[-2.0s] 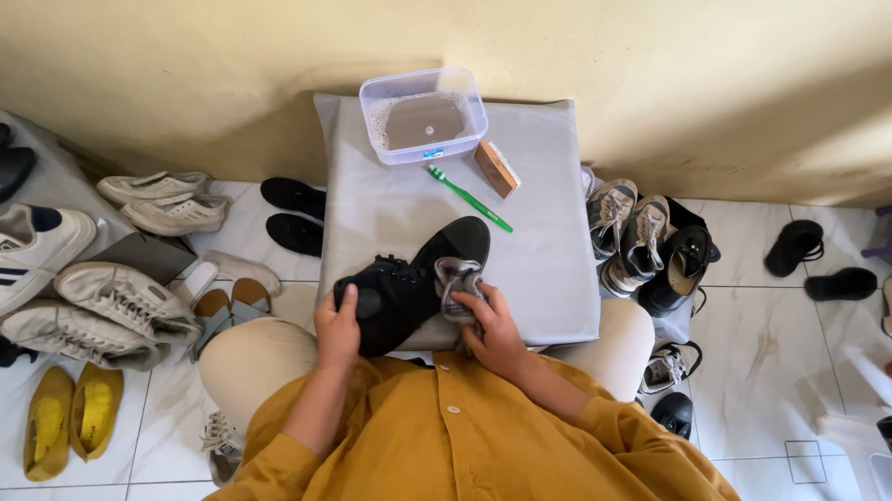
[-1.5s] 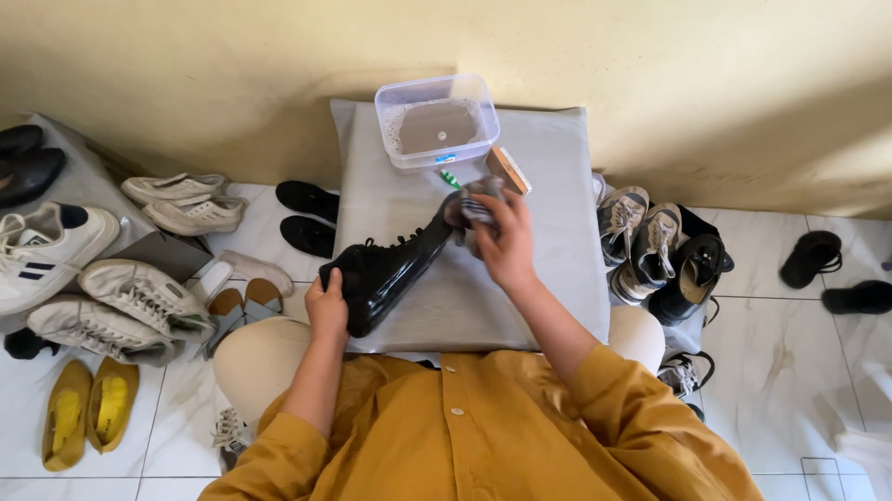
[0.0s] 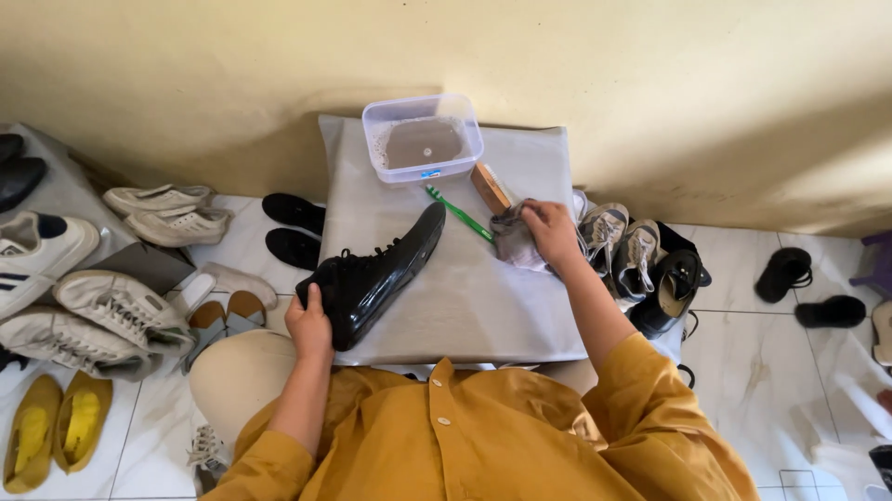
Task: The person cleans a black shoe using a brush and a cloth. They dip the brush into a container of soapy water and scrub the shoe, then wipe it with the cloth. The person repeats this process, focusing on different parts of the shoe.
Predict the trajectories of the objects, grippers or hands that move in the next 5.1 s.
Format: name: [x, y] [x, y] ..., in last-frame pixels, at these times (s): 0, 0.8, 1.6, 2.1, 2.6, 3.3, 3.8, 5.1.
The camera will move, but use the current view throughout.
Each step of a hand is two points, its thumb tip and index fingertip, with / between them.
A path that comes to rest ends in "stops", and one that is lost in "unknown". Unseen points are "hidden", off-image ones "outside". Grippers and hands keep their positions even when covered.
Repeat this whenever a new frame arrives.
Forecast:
black high-top sneaker: [372, 281] [378, 284] [399, 280] [387, 269] [389, 268] [401, 270] [409, 269] [400, 267]
plaid cloth: [519, 238] [548, 241] stops
wooden scrub brush: [491, 188] [508, 175] [445, 280] [389, 297] [385, 297] [477, 219] [504, 216] [503, 221]
left hand: [314, 285]/[319, 285] [318, 285]/[325, 286] [333, 280]/[348, 279] [325, 272]/[338, 272] [326, 271]/[339, 271] [343, 256]/[347, 261] [344, 233]/[345, 233] [331, 231]/[334, 230]
right hand: [522, 218]/[524, 207] [503, 197]/[522, 183] [454, 307]/[464, 281] [403, 314]/[398, 295] [397, 311]/[392, 289] [482, 239]/[491, 210] [504, 244]/[510, 213] [500, 256]/[506, 230]

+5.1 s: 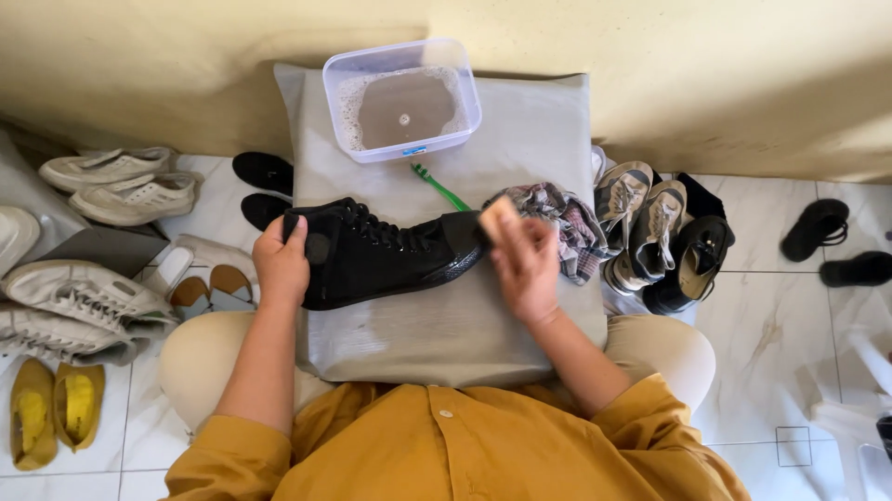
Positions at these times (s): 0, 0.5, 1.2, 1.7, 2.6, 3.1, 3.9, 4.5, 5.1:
wooden scrub brush: [500, 223] [516, 210] [426, 300] [470, 253] [505, 217] [487, 230] [450, 273] [430, 280] [408, 296]
right hand: [497, 248]/[505, 218] [505, 239]/[514, 208] [443, 315]/[441, 294] [477, 273]/[481, 247] [491, 254]/[505, 220] [477, 267]/[487, 234] [451, 301]/[453, 272] [436, 305]/[431, 280] [421, 319]/[412, 302]

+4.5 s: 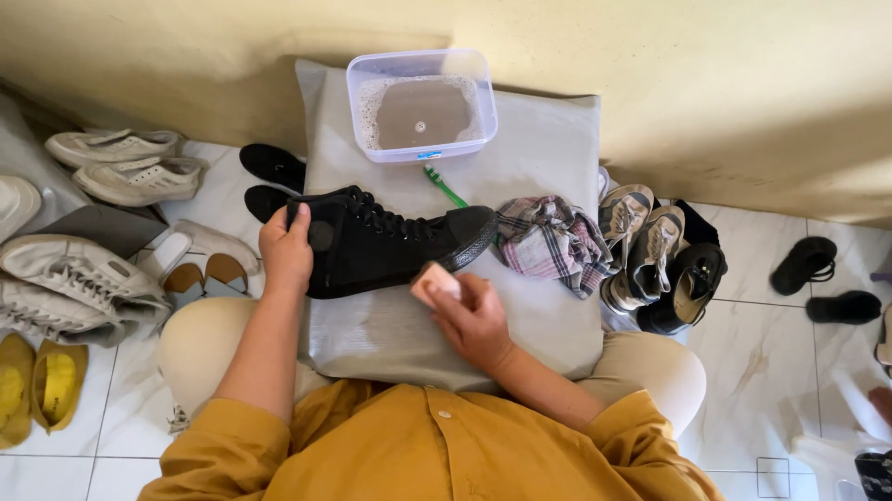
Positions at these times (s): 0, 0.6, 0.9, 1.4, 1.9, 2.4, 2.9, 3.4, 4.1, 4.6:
wooden scrub brush: [435, 285] [411, 299] [498, 233] [463, 255] [404, 308] [449, 285] [469, 261] [454, 265] [459, 245] [481, 230]
left hand: [301, 205]/[305, 204] [301, 206]/[306, 206] [302, 206]/[308, 206] [300, 205]/[306, 204] [299, 204]/[304, 204] [301, 203]/[305, 202] [297, 202]/[300, 201] [299, 202]/[303, 203] [311, 209]/[317, 209] [333, 216]/[337, 222]
right hand: [438, 311]/[436, 285] [422, 323]/[414, 305] [477, 265]/[494, 231] [458, 292]/[465, 259] [414, 332]/[405, 313] [449, 311]/[449, 279] [460, 292]/[471, 256] [450, 295]/[459, 260] [452, 276]/[465, 246] [464, 269]/[484, 235]

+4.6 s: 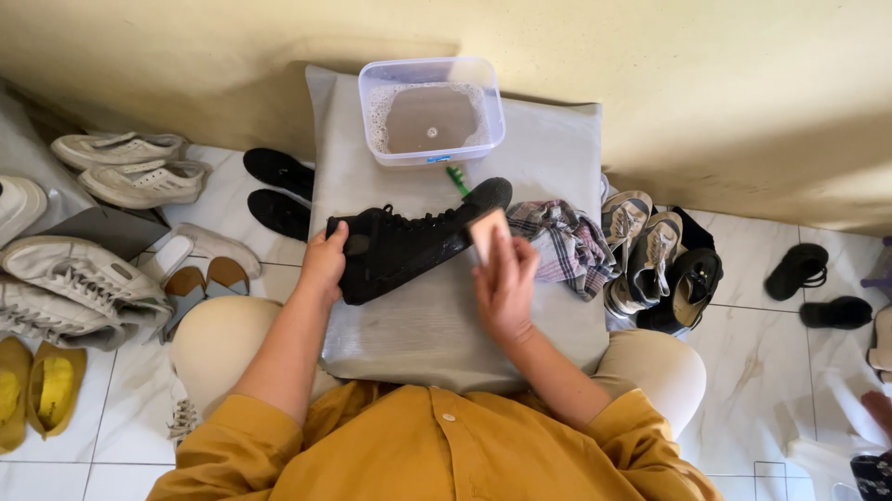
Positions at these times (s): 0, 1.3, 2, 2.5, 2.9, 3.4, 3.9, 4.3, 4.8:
black high-top sneaker: [411, 244] [409, 240] [409, 239] [409, 241] [407, 240] [422, 260] [424, 260] [425, 263] [426, 321]
wooden scrub brush: [489, 234] [384, 325] [413, 291] [383, 337] [443, 259] [522, 246] [573, 249] [569, 244] [549, 241]
left hand: [343, 219]/[346, 225] [341, 220]/[349, 224] [341, 219]/[348, 224] [340, 219]/[349, 225] [341, 219]/[349, 224] [379, 247]/[375, 240] [318, 248]/[325, 251] [356, 282]/[334, 252] [391, 343]/[365, 298]
right hand: [473, 272]/[493, 238] [409, 339]/[400, 318] [432, 321]/[427, 294] [411, 339]/[396, 318] [448, 294]/[452, 262] [507, 281]/[533, 243] [551, 274]/[590, 239] [551, 264]/[587, 231] [554, 256]/[582, 224]

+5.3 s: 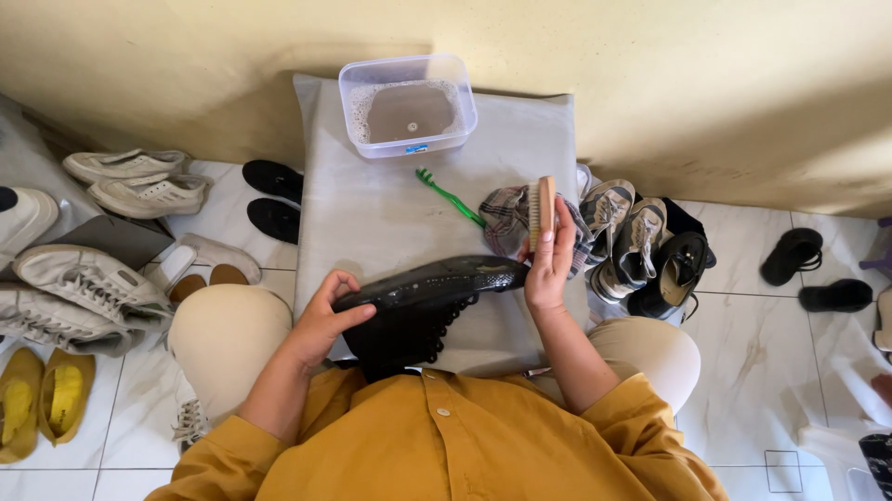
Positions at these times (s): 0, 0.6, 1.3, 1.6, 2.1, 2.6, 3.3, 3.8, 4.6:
black high-top sneaker: [421, 302] [412, 274] [417, 268] [416, 269] [424, 278] [421, 274] stops
wooden scrub brush: [542, 213] [415, 258] [405, 279] [492, 212] [469, 222] [486, 219] [475, 222] [494, 220] [439, 248]
left hand: [377, 308]/[355, 289] [378, 286]/[361, 266] [390, 294]/[374, 259] [388, 292]/[374, 261] [397, 334]/[384, 264] [397, 324]/[384, 258] [397, 319]/[383, 257] stops
right hand: [554, 230]/[564, 199] [426, 287]/[444, 246] [416, 308]/[420, 264] [484, 244]/[505, 210] [458, 259]/[475, 217] [472, 249]/[488, 209] [468, 257]/[482, 215] [478, 250]/[497, 207] [451, 282]/[467, 238]

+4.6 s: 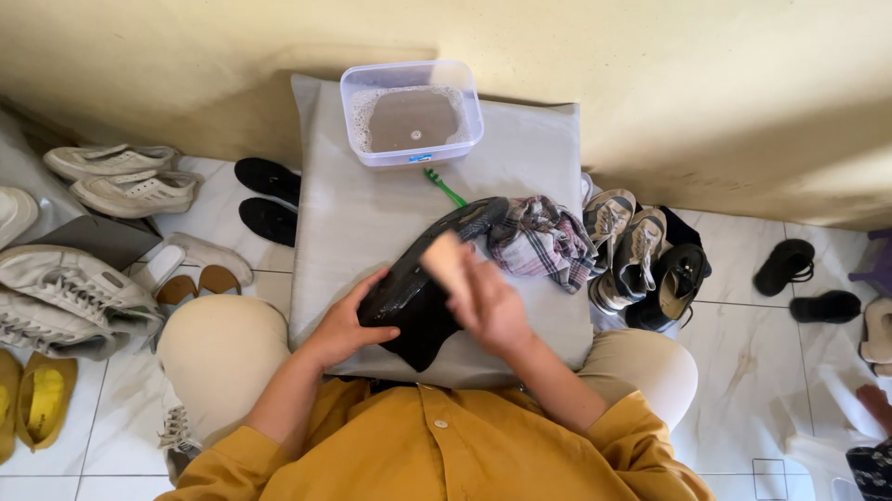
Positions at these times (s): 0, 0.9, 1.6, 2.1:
wooden scrub brush: [445, 262] [474, 241] [510, 230] [459, 253]
right hand: [456, 297]/[473, 252] [472, 286]/[491, 239] [497, 258]/[523, 215] [464, 297]/[482, 251]

